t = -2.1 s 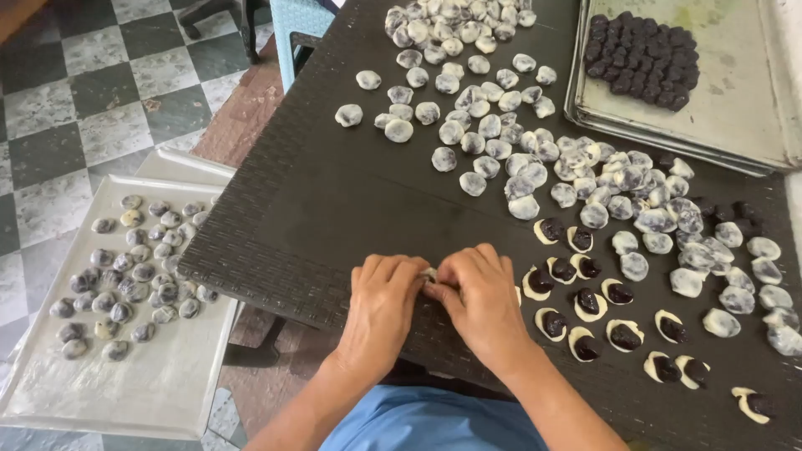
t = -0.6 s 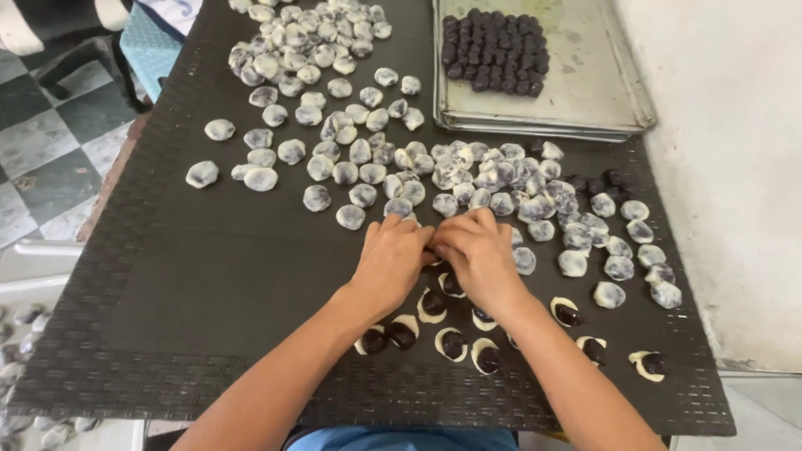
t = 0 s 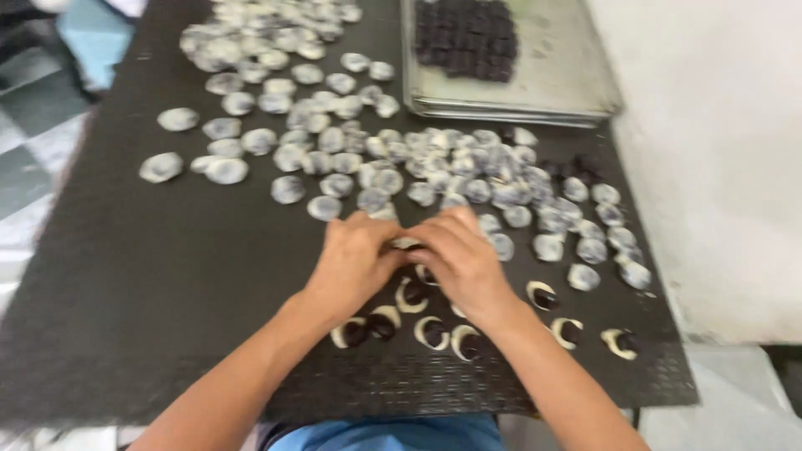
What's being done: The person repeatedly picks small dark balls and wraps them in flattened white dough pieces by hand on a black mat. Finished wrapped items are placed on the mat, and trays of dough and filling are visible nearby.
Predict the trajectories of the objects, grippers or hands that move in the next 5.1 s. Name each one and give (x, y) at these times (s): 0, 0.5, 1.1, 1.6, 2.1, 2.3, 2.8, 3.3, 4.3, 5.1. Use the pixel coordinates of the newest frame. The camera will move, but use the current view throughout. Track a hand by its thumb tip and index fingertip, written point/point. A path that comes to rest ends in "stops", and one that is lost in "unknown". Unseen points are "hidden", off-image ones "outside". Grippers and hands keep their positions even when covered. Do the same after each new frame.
white dough piece with dark filling: (405, 243) (356, 246) (334, 258) (319, 266) (321, 275) (324, 272) (318, 278) (320, 277) hidden hidden
left hand: (404, 257)/(401, 241) (366, 240)/(368, 234) (316, 260)/(314, 225) (320, 278)/(309, 262) (326, 293)/(301, 260) (330, 289)/(311, 270) (303, 276)/(306, 274) (287, 331)/(282, 302) (632, 289)/(642, 290) (624, 352)/(626, 336)
right hand: (406, 253)/(407, 232) (361, 247)/(354, 242) (309, 273)/(309, 250) (327, 280)/(336, 271) (332, 266)/(326, 256) (333, 280)/(336, 275) (318, 263)/(325, 267) (282, 256)/(278, 203) (656, 313)/(657, 295) (657, 357)/(657, 331)

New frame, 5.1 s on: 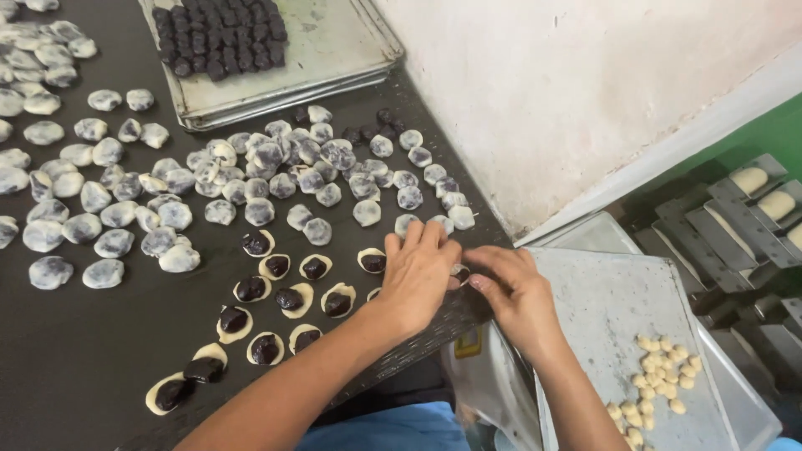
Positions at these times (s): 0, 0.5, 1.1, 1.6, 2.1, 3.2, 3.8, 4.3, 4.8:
white dough piece with dark filling: (460, 274) (463, 264) (480, 279) (472, 277) (464, 275) hidden hidden (453, 275) (453, 275)
white dough piece with dark filling: hidden hidden hidden hidden hidden (402, 290) (425, 266) (425, 286) hidden
left hand: (456, 282)/(451, 267) (465, 281)/(457, 273) (479, 270)/(481, 268) (443, 287)/(477, 240) (450, 282)/(460, 266) (407, 294)/(394, 283) (421, 276)/(425, 267) (431, 273)/(433, 274) (401, 290)/(420, 253)
right hand: (470, 277)/(464, 253) (481, 292)/(514, 249) (504, 291)/(511, 265) (465, 266)/(465, 273) (457, 279)/(466, 269) (409, 294)/(399, 283) (434, 282)/(454, 258) (431, 292)/(433, 276) (410, 282)/(414, 286)

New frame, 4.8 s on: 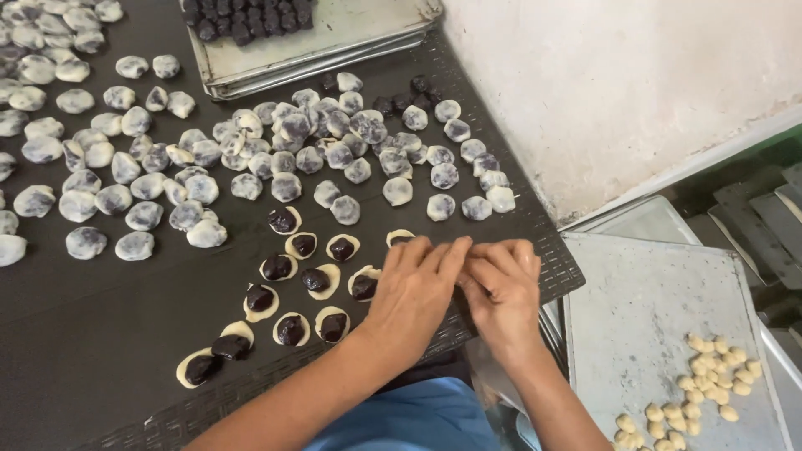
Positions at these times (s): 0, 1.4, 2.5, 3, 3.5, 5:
left hand: (442, 278)/(464, 239) (411, 305)/(402, 256) (400, 299)/(394, 307) (414, 282)/(427, 271) (389, 321)/(416, 262) (409, 254)/(399, 240)
right hand: (451, 269)/(455, 274) (411, 286)/(415, 297) (410, 314)/(408, 306) (430, 310)/(416, 288) (416, 305)/(421, 313) (414, 238)/(413, 236)

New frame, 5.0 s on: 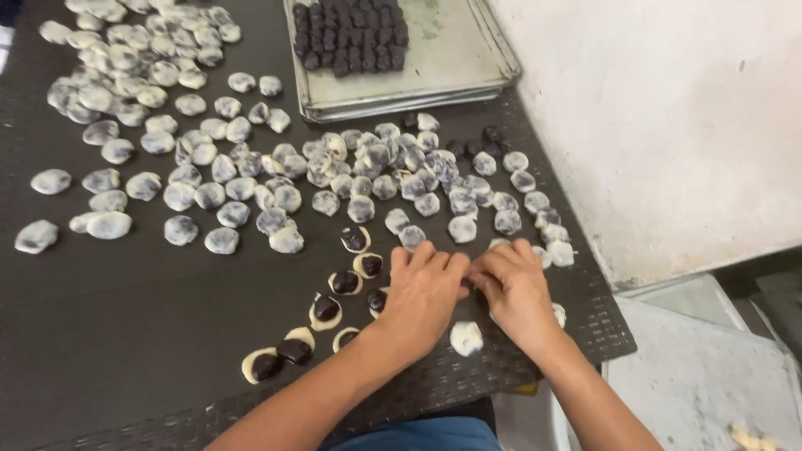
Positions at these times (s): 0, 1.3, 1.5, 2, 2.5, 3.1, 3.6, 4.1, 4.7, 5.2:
white dough piece with dark filling: (470, 282) (491, 278) (481, 286) (471, 279) stops
left hand: (468, 293)/(461, 278) (487, 262)/(481, 264) (479, 273)/(481, 280) (463, 287)/(455, 267) (438, 280)/(459, 247) (416, 326)/(413, 302) (395, 321)/(422, 294) (439, 302)/(456, 300) (424, 326)/(451, 263) (432, 313)/(426, 312)
right hand: (472, 278)/(471, 276) (498, 295)/(502, 264) (483, 290)/(488, 291) (477, 294)/(484, 277) (467, 244)/(467, 226) (427, 300)/(430, 301) (432, 327)/(434, 328) (437, 320)/(431, 314) (448, 320)/(443, 312) (438, 313)/(441, 313)

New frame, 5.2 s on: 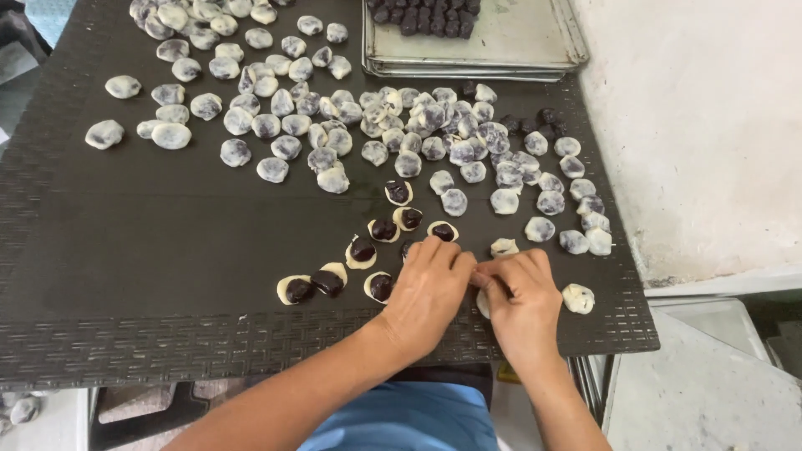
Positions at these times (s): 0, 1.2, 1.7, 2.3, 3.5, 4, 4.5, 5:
white dough piece with dark filling: hidden (424, 305) (429, 290) (447, 316) (443, 308) (437, 309) stops
left hand: (467, 272)/(462, 270) (411, 305)/(404, 294) (430, 302)/(418, 314) (451, 300)/(446, 310) (416, 312)/(433, 302) (377, 268)/(389, 241) (443, 239)/(434, 238) (438, 238)/(438, 231)
right hand: (473, 273)/(477, 273) (427, 314)/(419, 301) (421, 327)/(435, 288) (456, 328)/(458, 312) (446, 312)/(449, 317) (422, 249)/(412, 225) (451, 229)/(454, 231) (447, 250)/(448, 228)

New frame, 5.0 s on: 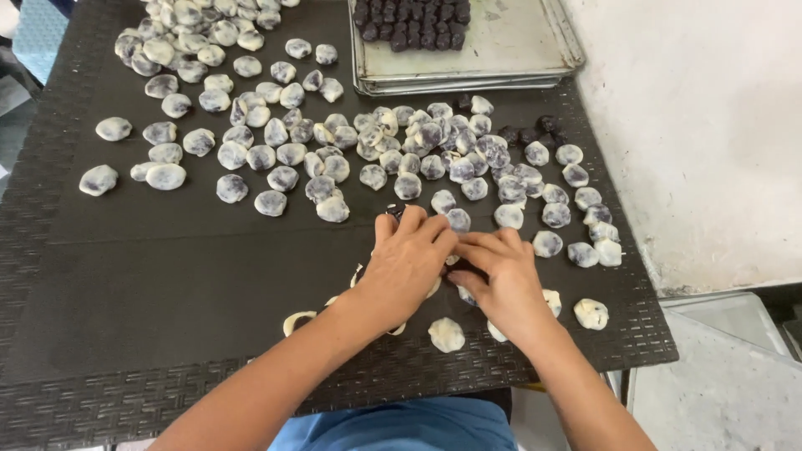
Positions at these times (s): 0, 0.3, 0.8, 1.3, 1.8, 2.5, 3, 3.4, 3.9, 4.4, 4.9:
white dough piece with dark filling: (452, 257) (461, 253) (480, 240) (475, 248) (472, 255) (472, 257) (467, 260) (467, 260) hidden hidden hidden
white dough piece with dark filling: (395, 210) (395, 210) (395, 210) (395, 210) (395, 210) (395, 210) (393, 213) (392, 216) (391, 219) (364, 212) (318, 221)
left hand: (442, 263)/(442, 258) (458, 266)/(458, 247) (495, 246)/(493, 238) (488, 244)/(489, 242) (458, 263)/(454, 242) (457, 256)/(459, 254) (416, 233)/(427, 209) (397, 222)/(392, 211) (391, 217)/(380, 210) (362, 222)/(362, 222) (305, 214)/(316, 215)
right hand: (452, 275)/(451, 252) (464, 261)/(465, 251) (487, 253)/(487, 250) (486, 256)/(490, 252) (481, 263)/(484, 246) (480, 268)/(485, 267) (457, 200)/(452, 168) (420, 201)/(422, 200) (396, 222)/(394, 220) (362, 234)/(355, 201) (306, 235)/(295, 209)

